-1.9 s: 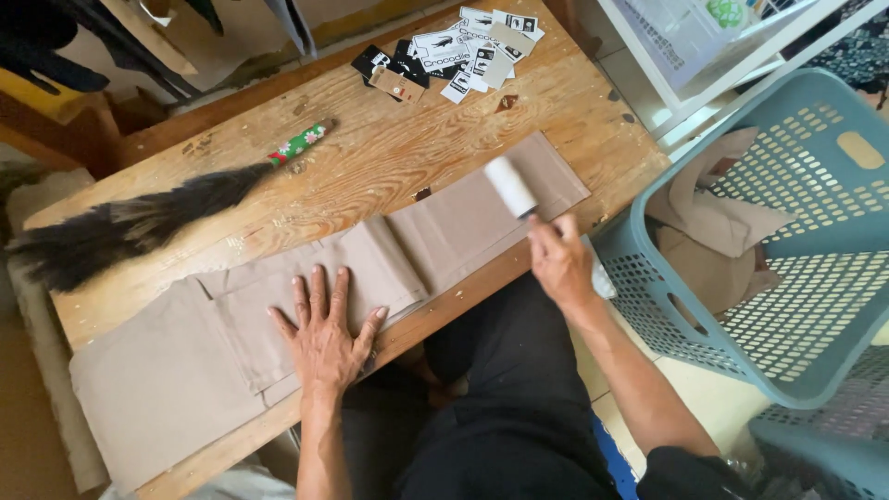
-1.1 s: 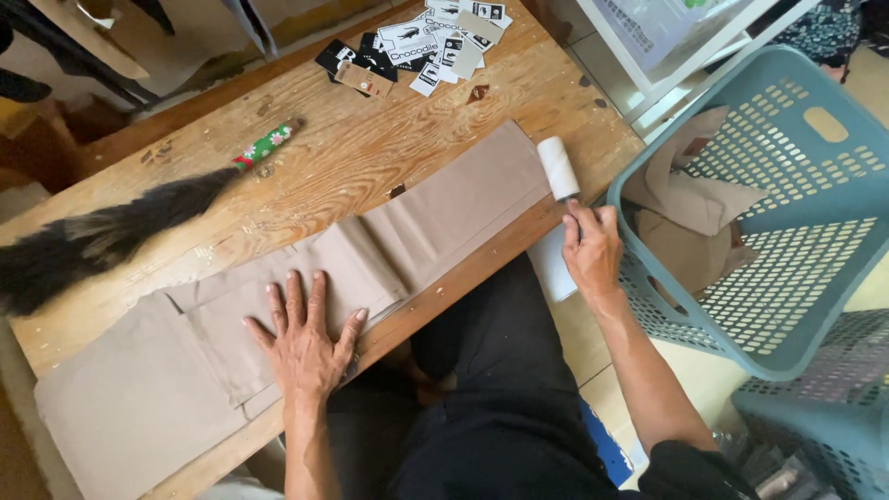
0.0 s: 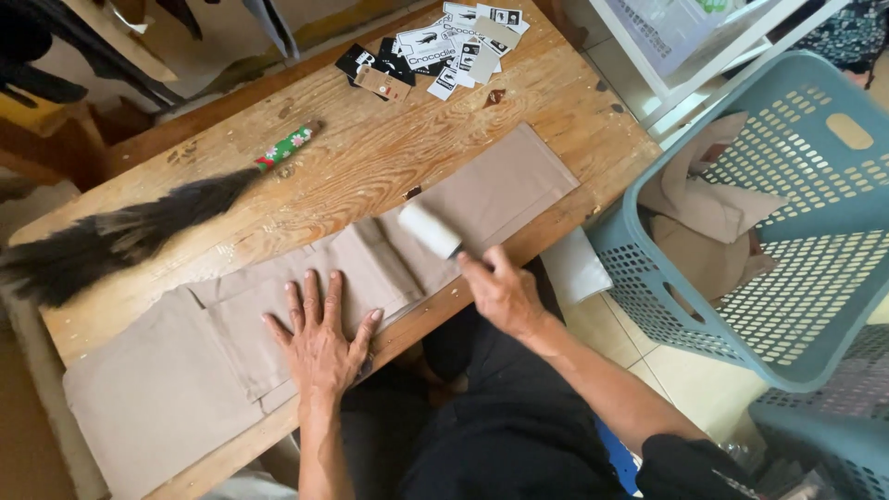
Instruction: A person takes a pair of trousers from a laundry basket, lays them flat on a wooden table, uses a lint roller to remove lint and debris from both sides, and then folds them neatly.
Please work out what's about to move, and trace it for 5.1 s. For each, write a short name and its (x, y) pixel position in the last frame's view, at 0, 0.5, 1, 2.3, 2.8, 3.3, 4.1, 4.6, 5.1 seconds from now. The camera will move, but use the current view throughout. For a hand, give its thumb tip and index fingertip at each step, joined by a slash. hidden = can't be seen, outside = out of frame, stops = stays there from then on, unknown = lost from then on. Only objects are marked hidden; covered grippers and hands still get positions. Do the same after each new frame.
beige trousers: (322, 285) (322, 285) (322, 285) (322, 285) (326, 274) (348, 268) (341, 273) (333, 277) (333, 277)
white lint roller with grey handle: (444, 243) (421, 246) (500, 182) (516, 181) (460, 166) (483, 146) (490, 145) (501, 137) (393, 222)
left hand: (378, 315)/(338, 274) (377, 316)/(339, 274) (374, 314)/(335, 273) (378, 313)/(338, 274) (418, 283)/(373, 243) (472, 241)/(452, 234) (194, 393)/(194, 384) (306, 334)/(258, 297) (318, 313)/(269, 273)
right hand: (467, 271)/(459, 264) (447, 270)/(433, 261) (515, 216)/(515, 197) (514, 222)/(524, 218) (471, 200)/(482, 168) (488, 182)/(502, 158) (500, 182)/(510, 145) (507, 172)/(524, 158) (414, 258)/(413, 235)

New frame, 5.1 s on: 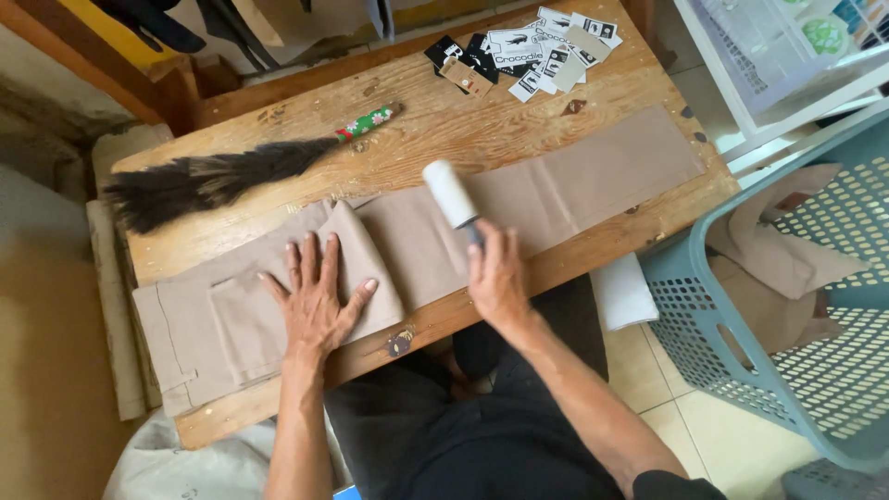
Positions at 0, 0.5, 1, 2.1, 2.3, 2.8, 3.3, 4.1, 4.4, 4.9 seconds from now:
white lint roller with grey handle: (458, 210) (517, 187) (409, 270) (609, 208) (491, 257) (620, 228) (457, 280) (550, 191) (495, 196) (509, 180)
right hand: (472, 249)/(476, 226) (520, 230)/(518, 209) (432, 309)/(423, 293) (604, 242)/(608, 227) (500, 296)/(500, 283) (619, 262)/(620, 250) (479, 312)/(472, 300) (555, 232)/(551, 212) (499, 240)/(496, 220) (509, 225)/(508, 198)

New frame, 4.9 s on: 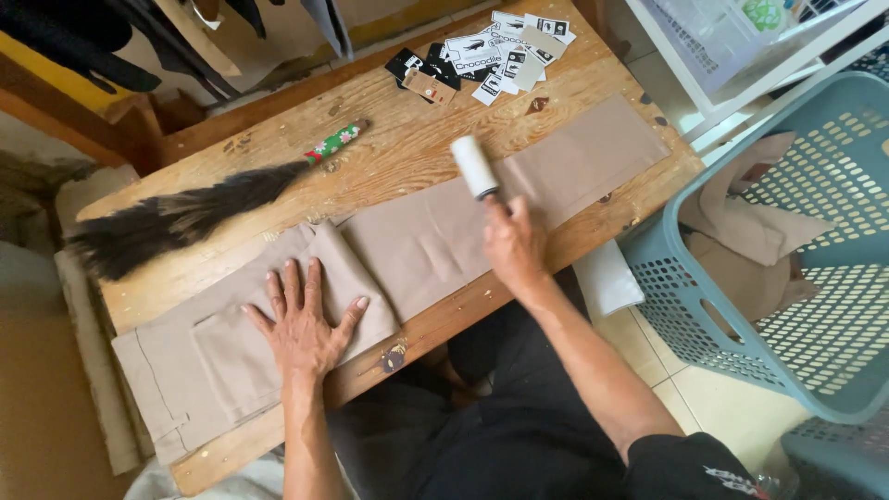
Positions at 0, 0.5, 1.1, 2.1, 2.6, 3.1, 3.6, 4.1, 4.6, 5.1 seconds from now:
beige trousers: (386, 258) (386, 258) (386, 258) (419, 245) (448, 228) (441, 232) (436, 247) (429, 248) (434, 249) (433, 255)
white lint roller with grey handle: (483, 183) (404, 291) (440, 281) (487, 183) (532, 150) (531, 145) (532, 147) (427, 216) (496, 178) (456, 215)
left hand: (365, 302)/(317, 263) (366, 300)/(318, 261) (365, 301)/(317, 261) (395, 282)/(346, 246) (447, 266)/(415, 232) (440, 263)/(419, 271) (285, 308)/(280, 296) (318, 314)/(292, 286) (329, 316)/(296, 289) (327, 315)/(293, 290)
right hand: (489, 227)/(485, 201) (433, 322)/(420, 310) (463, 315)/(453, 300) (497, 215)/(511, 197) (531, 182)/(550, 168) (533, 181)/(554, 153) (535, 183)/(556, 155) (438, 255)/(443, 238) (499, 214)/(501, 201) (470, 254)/(467, 238)

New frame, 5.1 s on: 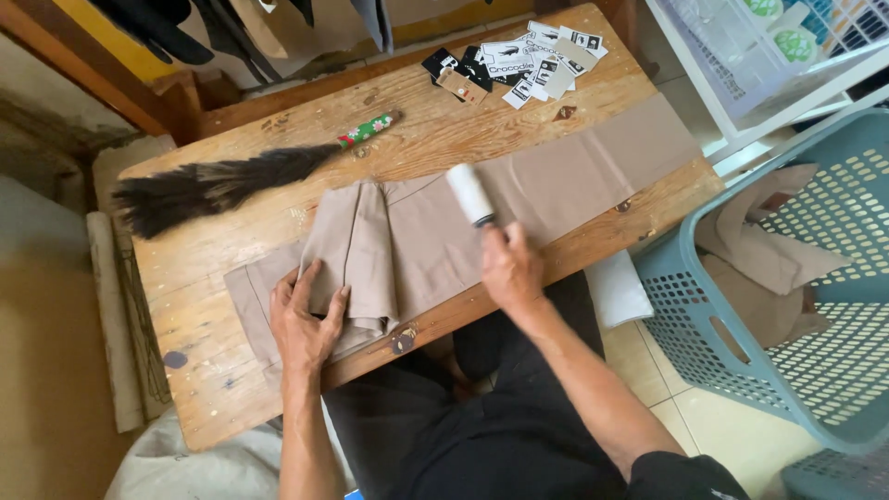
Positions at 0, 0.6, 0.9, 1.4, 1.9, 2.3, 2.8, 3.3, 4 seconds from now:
beige trousers: (456, 239) (453, 239) (454, 236) (455, 235) (446, 224) (446, 227) (445, 232) (497, 211) (492, 208)
white lint roller with grey handle: (478, 210) (468, 234) (530, 224) (567, 231) (439, 299) (418, 291) (413, 246) (538, 179) (476, 219)
left hand: (346, 291)/(317, 263) (344, 289)/(319, 264) (344, 287)/(313, 260) (344, 285)/(301, 258) (378, 319)/(363, 309) (276, 274)/(275, 287) (276, 270)/(273, 278) (366, 229)/(363, 236) (416, 308)/(368, 278)
right hand: (488, 248)/(486, 232) (481, 275)/(475, 259) (530, 261)/(534, 248) (564, 266)/(567, 254) (463, 326)/(456, 315) (446, 315)/(436, 306) (437, 276)/(430, 264) (543, 216)/(546, 200) (488, 251)/(488, 238)

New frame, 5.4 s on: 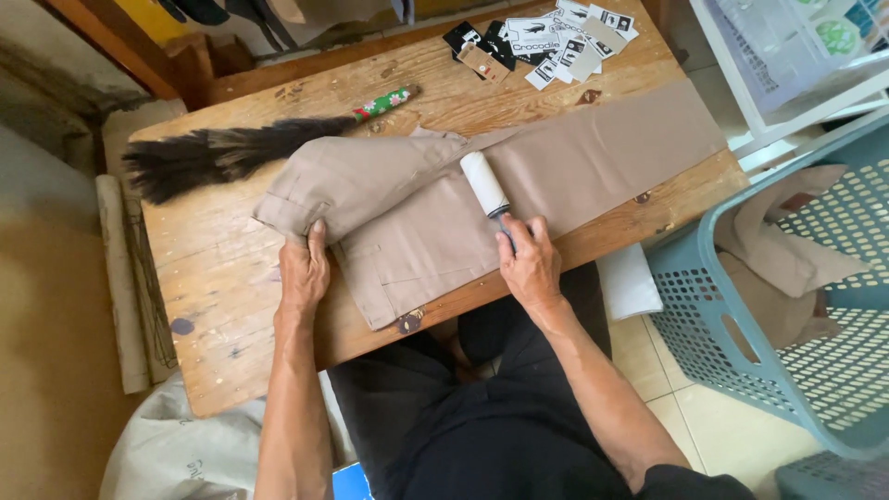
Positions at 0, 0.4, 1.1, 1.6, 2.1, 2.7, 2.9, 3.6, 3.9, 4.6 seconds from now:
white lint roller with grey handle: (493, 199) (478, 209) (405, 259) (412, 305) (487, 265) (443, 279) (519, 207) (531, 156) (527, 166) (548, 204)
left hand: (320, 220)/(317, 203) (347, 235)/(334, 218) (321, 229)/(320, 222) (321, 230)/(322, 226) (320, 229)/(321, 225) (320, 230)/(317, 221) (322, 233)/(321, 224) (355, 254)/(311, 222) stops
right hand: (500, 234)/(502, 218) (483, 250)/(482, 235) (427, 290)/(421, 278) (433, 334)/(426, 322) (498, 301)/(496, 287) (471, 303)/(462, 290) (522, 245)/(524, 230) (537, 194)/(535, 183) (536, 202)/(535, 193) (548, 246)/(548, 228)

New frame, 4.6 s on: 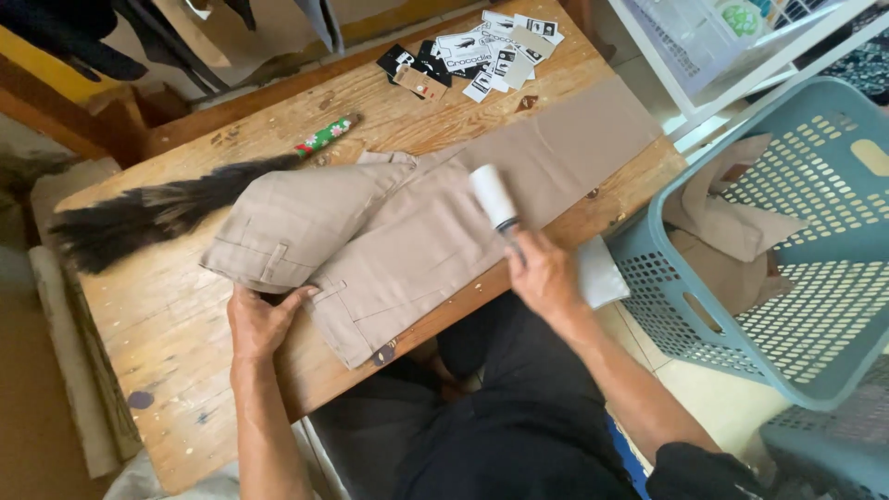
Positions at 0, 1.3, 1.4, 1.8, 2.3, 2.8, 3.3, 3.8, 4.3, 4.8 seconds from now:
beige trousers: (424, 211) (424, 211) (424, 210) (398, 233) (394, 233) (395, 231) (403, 236) (413, 231) (425, 232) (424, 230)
white lint roller with grey handle: (500, 211) (592, 190) (590, 183) (433, 110) (363, 76) (356, 73) stops
left hand: (310, 297)/(266, 261) (335, 295)/(283, 260) (336, 295)/(283, 260) (291, 319)/(235, 307) (287, 322)/(215, 293) (287, 322)/(201, 285) (281, 326)/(230, 289) (285, 338)/(234, 297) (309, 376)/(309, 363) (328, 366)/(308, 360)
right hand: (506, 252)/(503, 235) (594, 222)/(599, 211) (590, 215)/(598, 203) (451, 128)/(457, 115) (358, 56)/(352, 7) (339, 56)/outside (294, 222)/(267, 216) (339, 249)/(327, 234) (355, 202)/(344, 200) (301, 319)/(279, 255)

